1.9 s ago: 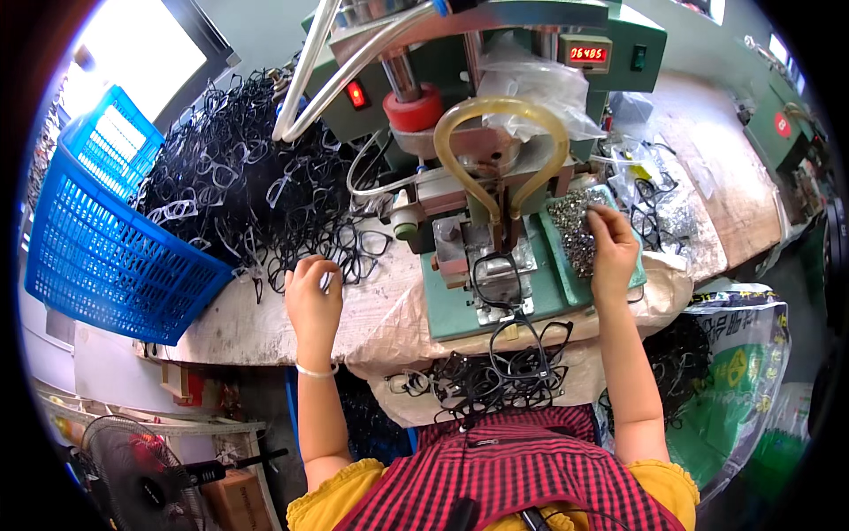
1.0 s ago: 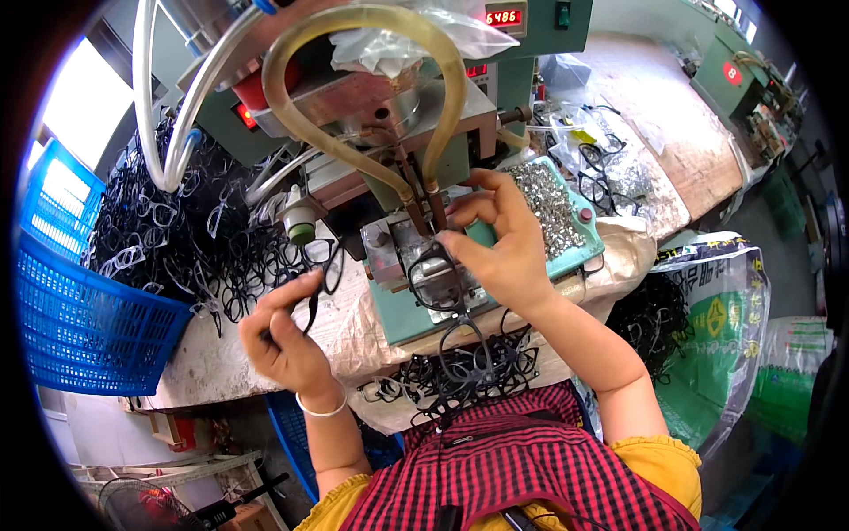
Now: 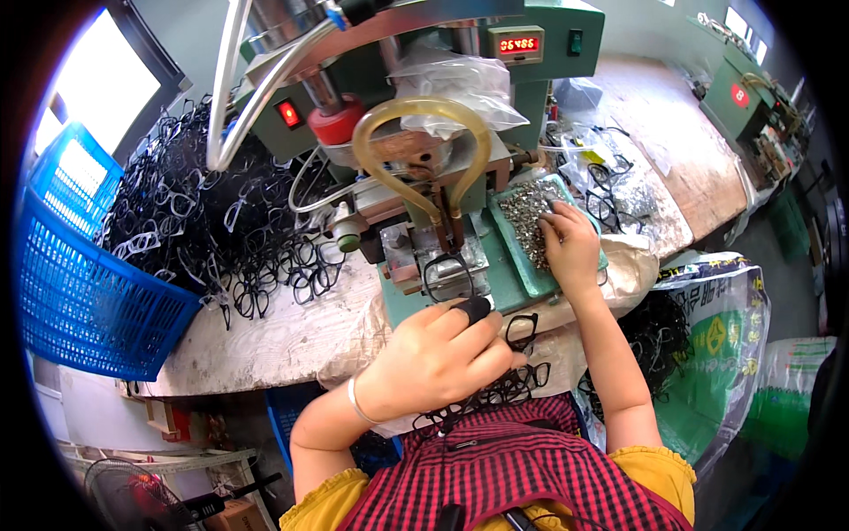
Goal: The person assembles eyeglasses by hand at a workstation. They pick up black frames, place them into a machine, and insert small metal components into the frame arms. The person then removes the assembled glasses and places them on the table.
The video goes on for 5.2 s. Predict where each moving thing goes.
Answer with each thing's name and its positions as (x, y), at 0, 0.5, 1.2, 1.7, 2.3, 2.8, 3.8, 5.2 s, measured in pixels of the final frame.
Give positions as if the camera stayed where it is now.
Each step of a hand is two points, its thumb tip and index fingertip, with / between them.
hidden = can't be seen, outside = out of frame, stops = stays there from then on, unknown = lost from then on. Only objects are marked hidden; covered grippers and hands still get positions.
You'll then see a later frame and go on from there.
black eyeglass frame: (452, 285) (462, 317) (462, 317) hidden hidden hidden hidden hidden
black eyeglass frame: hidden hidden (318, 281) (276, 298) (463, 320) (465, 317) (465, 317) hidden
black eyeglass frame: hidden hidden hidden hidden (323, 264) (323, 264) (326, 294) (467, 316)
left hand: (506, 372)/(489, 354) (287, 265)/(283, 259) (302, 296)/(306, 279) (265, 303)/(277, 287) (464, 331)/(474, 317) (263, 315)/(262, 302) (299, 279)/(319, 289) (367, 271)/(318, 250)
right hand: (545, 224)/(546, 218) (524, 221)/(527, 214) (480, 236)/(484, 211) (454, 249)/(464, 206) (542, 235)/(545, 230) (566, 223)/(566, 213) (475, 239)/(473, 229) (544, 233)/(546, 227)

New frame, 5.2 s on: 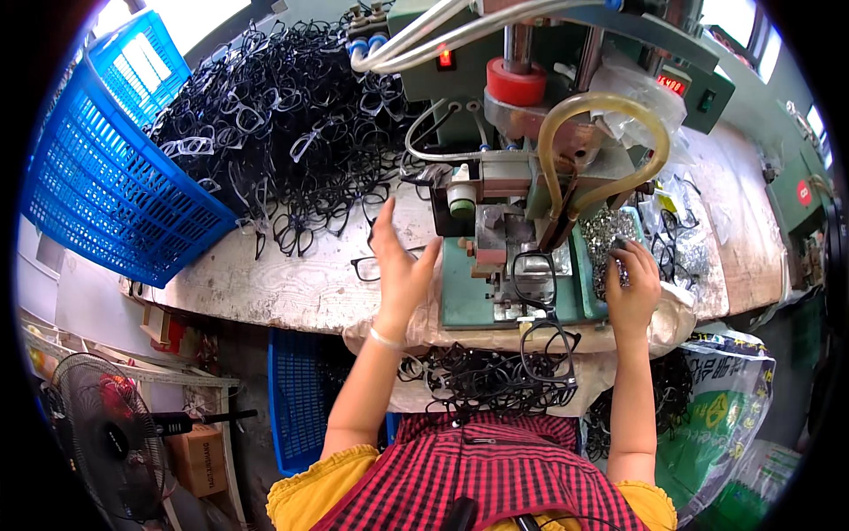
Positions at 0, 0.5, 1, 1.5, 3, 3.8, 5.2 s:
black eyeglass frame: (378, 265) (378, 265) (398, 258) (442, 256) (530, 323) hidden hidden
black eyeglass frame: hidden hidden hidden hidden (356, 205) (377, 195) (521, 316)
left hand: (436, 240)/(393, 203) (388, 225)/(395, 198) (367, 232)/(369, 224) (491, 258)/(494, 256) (358, 194)/(350, 205) (455, 207)/(454, 186) (397, 262)/(412, 254)
right hand: (616, 261)/(619, 255) (642, 296)/(646, 290) (562, 244)/(583, 214) (559, 286)/(582, 223) (632, 293)/(634, 284) (553, 250)/(572, 212) (623, 236)/(620, 225)

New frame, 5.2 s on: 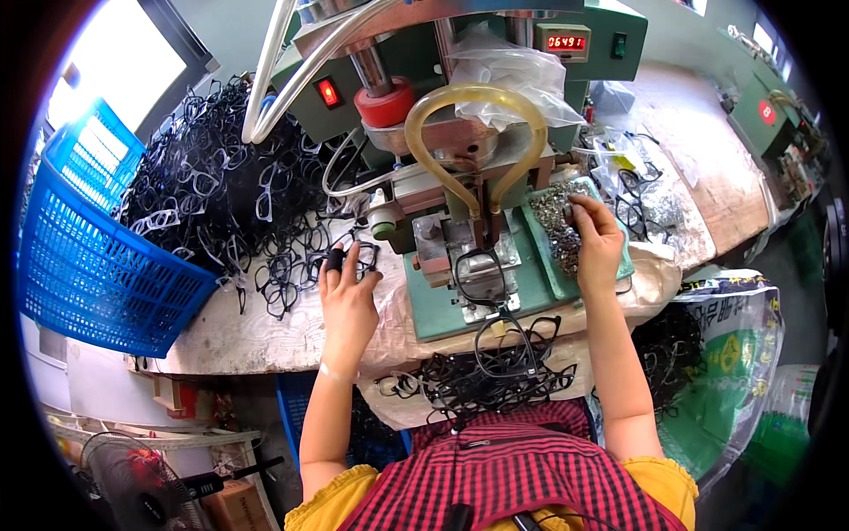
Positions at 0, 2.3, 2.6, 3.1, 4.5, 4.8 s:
black eyeglass frame: (353, 256) (495, 313) (495, 313) (495, 313) hidden hidden
black eyeglass frame: hidden hidden hidden (326, 262) (480, 282) (501, 313)
left hand: (365, 290)/(376, 279) (327, 307)/(320, 292) (310, 261)/(311, 249) (325, 240)/(325, 257) (532, 358)/(514, 352) (486, 394)/(474, 373)
right hand: (577, 209)/(572, 199) (606, 233)/(606, 226) (576, 216)/(578, 207) (529, 235)/(526, 222) (564, 241)/(567, 233) (576, 226)/(580, 216)

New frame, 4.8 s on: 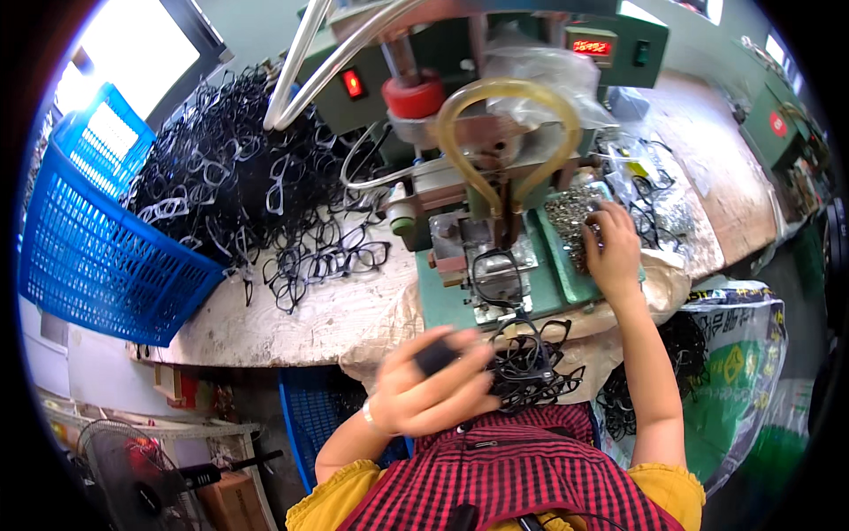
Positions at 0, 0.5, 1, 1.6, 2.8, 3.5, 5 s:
black eyeglass frame: hidden hidden (336, 266) (342, 218) (509, 314) (509, 314) hidden
black eyeglass frame: hidden hidden hidden hidden (326, 286) (360, 272) (508, 312)
left hand: (496, 395)/(486, 373) (347, 257)/(332, 254) (338, 257)/(339, 263) (353, 237)/(359, 200) (419, 263)/(359, 227) (355, 281)/(351, 268) (517, 286)/(532, 307)
right hand: (588, 229)/(593, 219) (586, 222)/(589, 217) (602, 224)/(599, 214) (499, 242)/(514, 199) (594, 238)/(593, 230) (568, 255)/(567, 242) (589, 225)/(592, 223)

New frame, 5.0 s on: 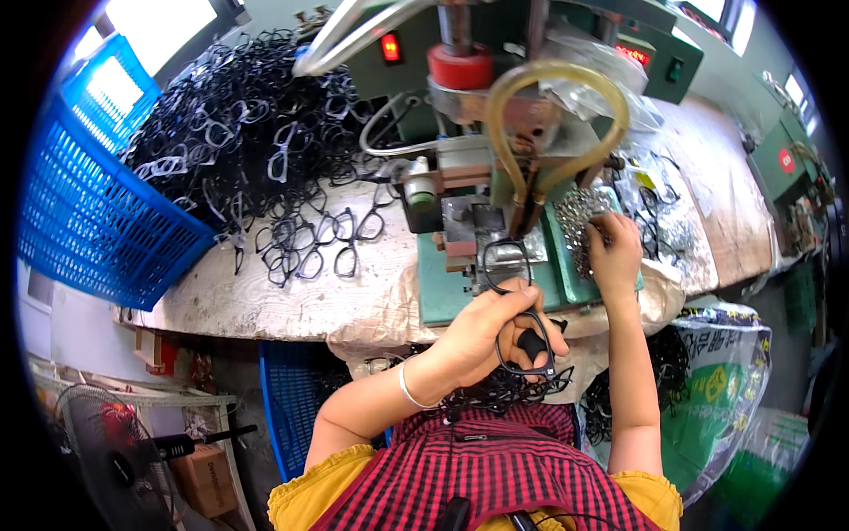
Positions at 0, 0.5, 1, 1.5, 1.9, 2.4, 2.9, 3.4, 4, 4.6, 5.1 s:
black eyeglass frame: hidden hidden (363, 235) (362, 257) (509, 309) (518, 306) (518, 307) (518, 307) hidden hidden hidden
black eyeglass frame: hidden hidden hidden hidden hidden hidden hidden (316, 245) (386, 189) (523, 302) (517, 309)
left hand: (525, 281)/(537, 304) (346, 209)/(343, 195) (359, 217)/(354, 218) (339, 236)/(345, 231) (498, 338)/(520, 329) (493, 324)/(521, 316) (346, 176)/(313, 143) (326, 248)/(322, 249) (400, 199)/(405, 183) (515, 322)/(530, 307) (328, 244)/(333, 211)
right hand: (595, 229)/(599, 228) (587, 221)/(590, 215) (608, 272)/(611, 262) (522, 234)/(539, 200) (558, 236)/(563, 213) (600, 239)/(606, 237) (599, 236)/(599, 228) (601, 259)/(599, 248) (523, 233)/(542, 191) (590, 246)/(593, 239) (622, 230)/(619, 220)

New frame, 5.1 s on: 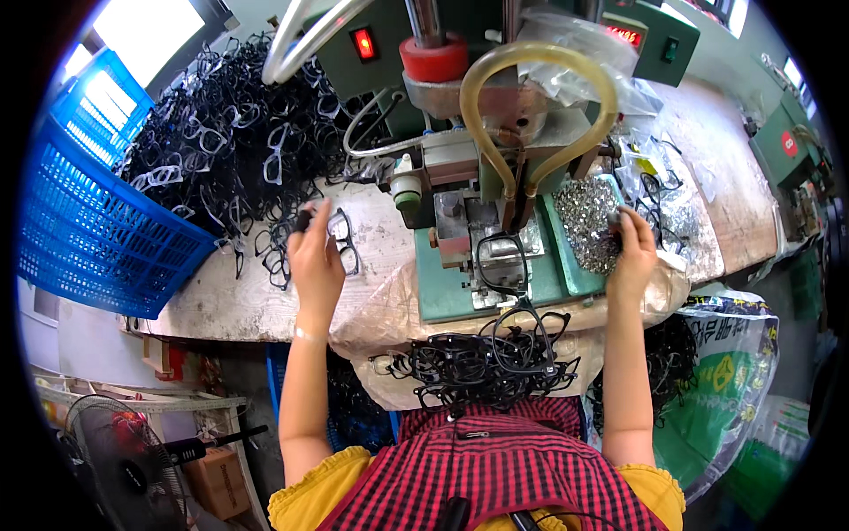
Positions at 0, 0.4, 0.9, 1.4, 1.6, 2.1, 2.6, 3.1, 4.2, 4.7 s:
black eyeglass frame: hidden hidden (318, 220) (333, 226) (490, 317) (511, 301) (513, 300) (513, 300) hidden hidden
black eyeglass frame: (345, 242) (328, 242) (404, 231) (404, 231) (404, 231) (404, 231) (404, 231) (360, 237) (513, 298) (504, 300)
left hand: (328, 241)/(331, 208) (306, 250)/(311, 232) (333, 221)/(328, 216) (418, 210)/(405, 185) (505, 310)/(529, 298) (520, 319)/(535, 296) (365, 211)/(358, 185) (348, 252)/(352, 230) (517, 316)/(531, 303) (428, 319)/(435, 297)
right hand: (624, 218)/(622, 208) (615, 241)/(616, 232) (534, 222)/(542, 199) (521, 236)/(542, 185) (556, 240)/(556, 211) (571, 226)/(569, 218) (606, 212)/(605, 206) (598, 260)/(599, 248) (594, 242)/(600, 232) (587, 224)/(588, 210)

